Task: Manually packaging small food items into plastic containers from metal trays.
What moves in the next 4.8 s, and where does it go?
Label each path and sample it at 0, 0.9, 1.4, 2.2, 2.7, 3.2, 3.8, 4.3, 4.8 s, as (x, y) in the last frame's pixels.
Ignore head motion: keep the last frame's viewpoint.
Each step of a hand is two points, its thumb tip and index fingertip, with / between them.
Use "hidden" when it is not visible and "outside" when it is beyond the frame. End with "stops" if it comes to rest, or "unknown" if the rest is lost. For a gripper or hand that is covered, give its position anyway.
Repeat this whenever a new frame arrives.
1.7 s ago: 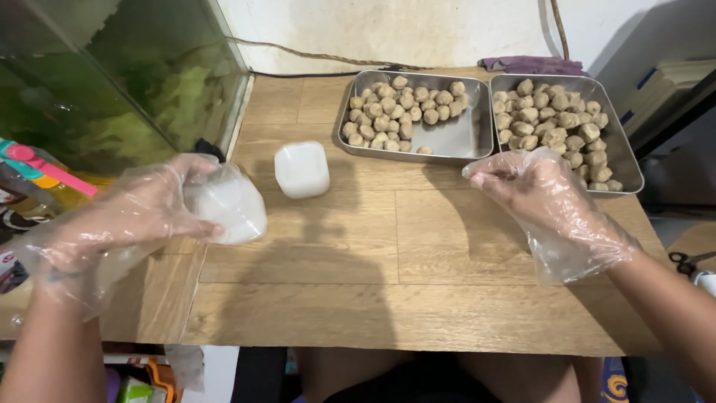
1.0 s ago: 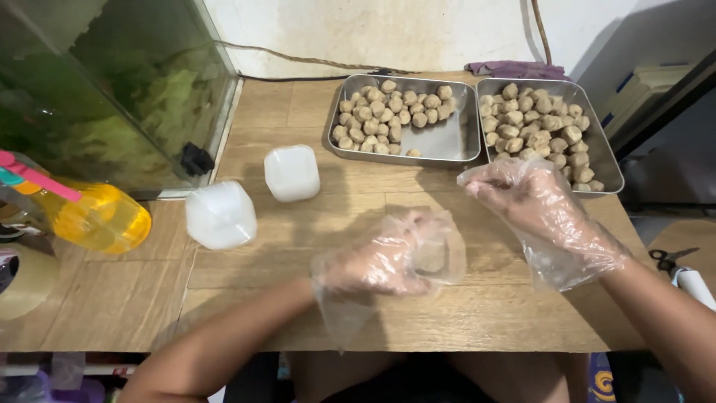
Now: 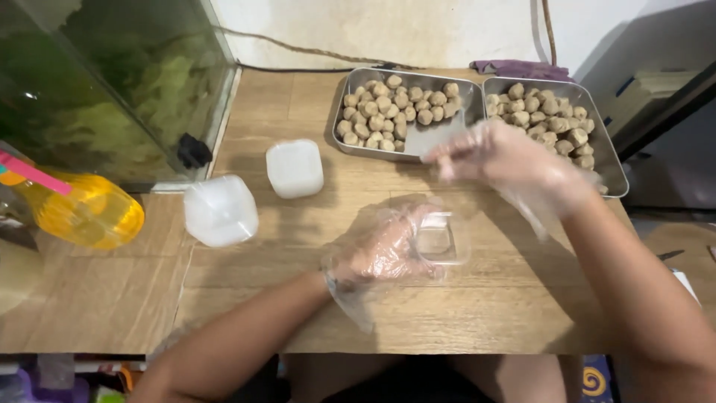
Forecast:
small clear plastic container: (441, 238) (440, 238) (431, 230) (430, 226) (432, 224) (430, 226) (431, 222) (426, 214) (427, 214)
beige meatball: (445, 169) (429, 251) (424, 242) (422, 239) (422, 235) (420, 237) (421, 234) (416, 227) (416, 226)
beige meatball: hidden hidden hidden (442, 170) (437, 220) (435, 218) (436, 215) (434, 209) (432, 206)
left hand: (447, 276)/(444, 209) (441, 272)/(435, 200) (433, 268)/(427, 209) (432, 254)/(429, 199) (432, 231)/(432, 192) (438, 260)/(427, 193) (436, 259)/(424, 193) (436, 252)/(429, 180) (430, 248)/(421, 179)
right hand: (430, 169)/(418, 157) (399, 165)/(401, 156) (435, 215)/(441, 210) (434, 178)/(426, 172) (437, 199)/(462, 200) (391, 153)/(387, 145) (402, 170)/(401, 169) (450, 163)/(460, 171) (497, 176)/(515, 203)

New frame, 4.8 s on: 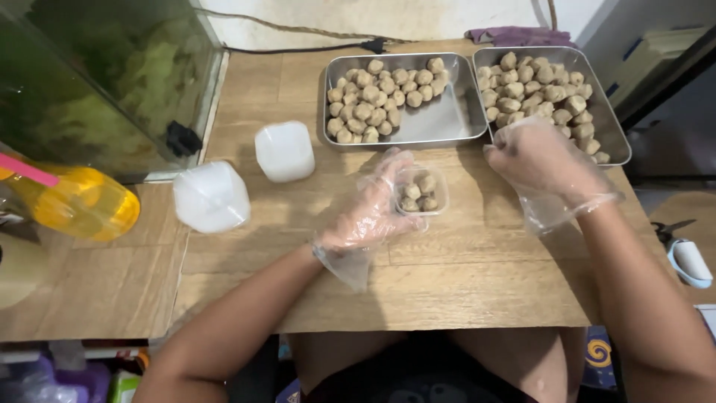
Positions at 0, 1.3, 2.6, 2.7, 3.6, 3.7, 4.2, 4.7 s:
small clear plastic container: (421, 191) (422, 194) (482, 227) (514, 244) hidden hidden hidden hidden
small clear plastic container: hidden hidden hidden hidden (214, 196) (213, 195) (207, 197) (387, 215)
clear plastic lid: hidden (304, 109) (483, 220) (516, 237) hidden hidden hidden hidden
left hand: (424, 226)/(414, 156) (320, 157)/(325, 68) (474, 227)/(467, 210) (499, 241)/(493, 227) (227, 230)/(224, 148) (220, 231)/(220, 151) (200, 229)/(206, 165) (383, 250)/(385, 214)
right hand: (493, 150)/(511, 177) (506, 127)/(512, 119) (413, 127)/(404, 109) (397, 76)/(389, 78) (421, 128)/(438, 158) (433, 135)/(465, 173) (471, 143)/(496, 175) (476, 153)/(495, 181)

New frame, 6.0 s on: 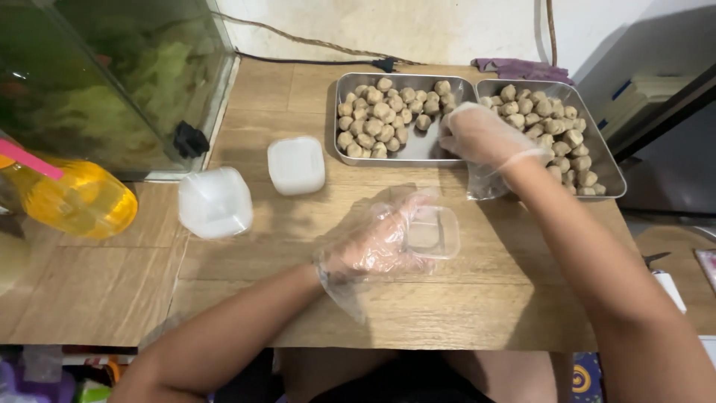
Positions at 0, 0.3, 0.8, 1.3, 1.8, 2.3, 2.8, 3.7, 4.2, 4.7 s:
beige meatball: hidden (446, 123) (432, 215) (422, 220) (423, 218) (420, 226) (420, 234) (418, 222) hidden hidden
beige meatball: (423, 122) (423, 122) (423, 122) (435, 124) (436, 230) (437, 242) (437, 240) (439, 237) (443, 238) (446, 242)
beige meatball: hidden hidden hidden hidden hidden hidden hidden (429, 204) (424, 217) (426, 221)
left hand: (432, 269)/(436, 192) (436, 267)/(437, 185) (429, 266)/(435, 196) (432, 268)/(424, 206) (434, 261)/(432, 213) (433, 263)/(423, 220) (426, 260)/(424, 227) (437, 264)/(426, 211) (431, 260)/(416, 221) (311, 207)/(295, 153)
right hand: (441, 153)/(451, 151) (436, 150)/(438, 143) (426, 156)/(420, 162) (426, 148)/(427, 141) (442, 186)/(451, 187) (431, 130)/(439, 126) (444, 228)/(444, 228) (439, 214)/(420, 196) (445, 199)/(440, 186) (467, 170)/(467, 168)

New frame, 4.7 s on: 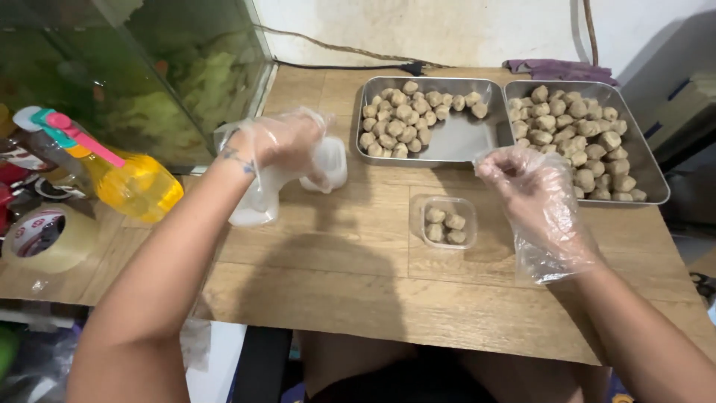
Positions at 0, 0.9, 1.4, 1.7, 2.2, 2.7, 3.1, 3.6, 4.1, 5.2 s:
small clear plastic container: (447, 223) (447, 223) (447, 223) (445, 229) (546, 287) hidden hidden hidden hidden hidden
small clear plastic container: hidden hidden hidden hidden hidden hidden (248, 193) (244, 192) (421, 231) (455, 228)
clear plastic lid: (323, 159) (450, 186) (450, 223) (446, 224) (550, 283) hidden hidden hidden hidden hidden
left hand: (329, 199)/(319, 149) (471, 224)/(450, 157) (432, 202)/(428, 185) (434, 220)/(434, 208) (527, 276)/(523, 271) (339, 210)/(341, 160) (245, 220)/(261, 155) (230, 215)/(247, 166) (412, 277)/(407, 247) (446, 265)/(455, 198)
right hand: (478, 166)/(480, 164) (444, 230)/(444, 160) (458, 244)/(465, 230) (460, 252)/(486, 251) (417, 81)/(417, 93) (434, 114)/(434, 125) (476, 157)/(470, 160) (497, 170)/(489, 167) (493, 154)/(484, 144) (452, 155)/(451, 155)

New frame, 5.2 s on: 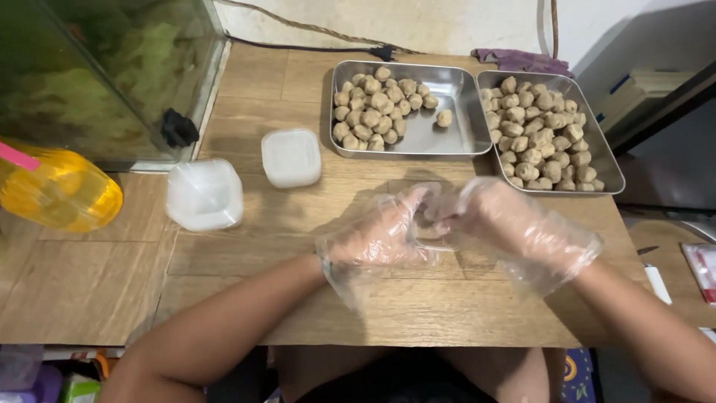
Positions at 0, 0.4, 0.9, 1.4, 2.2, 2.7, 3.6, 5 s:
small clear plastic container: (435, 225) (434, 225) (432, 220) (435, 222) (437, 219) (436, 217) (435, 221) (453, 229)
beige meatball: (444, 118) (443, 122) (445, 207) (445, 218) (442, 213) (444, 212) hidden (452, 219)
beige meatball: hidden hidden hidden hidden (456, 152) (425, 210) (422, 231) (431, 233)
left hand: (428, 263)/(433, 194) (428, 262)/(434, 190) (422, 220)/(436, 212) (429, 258)/(432, 223) (431, 256)/(432, 185) (442, 263)/(440, 197) (436, 262)/(435, 200) (288, 176)/(293, 131)
right hand: (437, 152)/(434, 151) (437, 132)/(444, 131) (448, 199)/(446, 208) (442, 151)/(436, 147) (449, 152)/(444, 146) (452, 119)/(450, 146) (432, 205)/(422, 194) (489, 163)/(492, 158)

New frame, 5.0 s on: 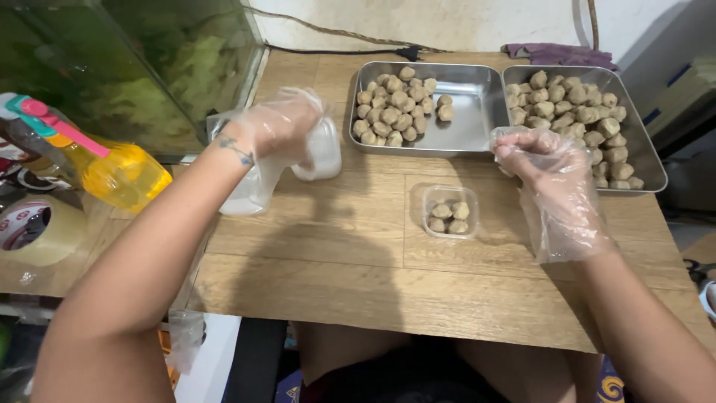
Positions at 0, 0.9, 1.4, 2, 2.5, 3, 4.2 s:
small clear plastic container: (450, 213) (450, 213) (450, 213) (450, 213) (450, 216) (472, 233) hidden
clear plastic lid: (317, 146) (474, 167) (480, 181) (451, 204) (451, 210) (473, 227) hidden
clear plastic lid: hidden (463, 169) (450, 180) (315, 149) (315, 152) hidden (318, 148)
left hand: (308, 169)/(314, 128) (485, 198)/(478, 137) (468, 213)/(475, 136) (313, 135)/(307, 101) (310, 133)/(290, 98) (379, 146)/(377, 100) (250, 216)/(270, 144)
right hand: (498, 155)/(500, 149) (456, 217)/(483, 121) (470, 212)/(479, 127) (458, 243)/(437, 172) (453, 254)/(427, 191) (485, 184)/(463, 165) (459, 175)/(431, 174)

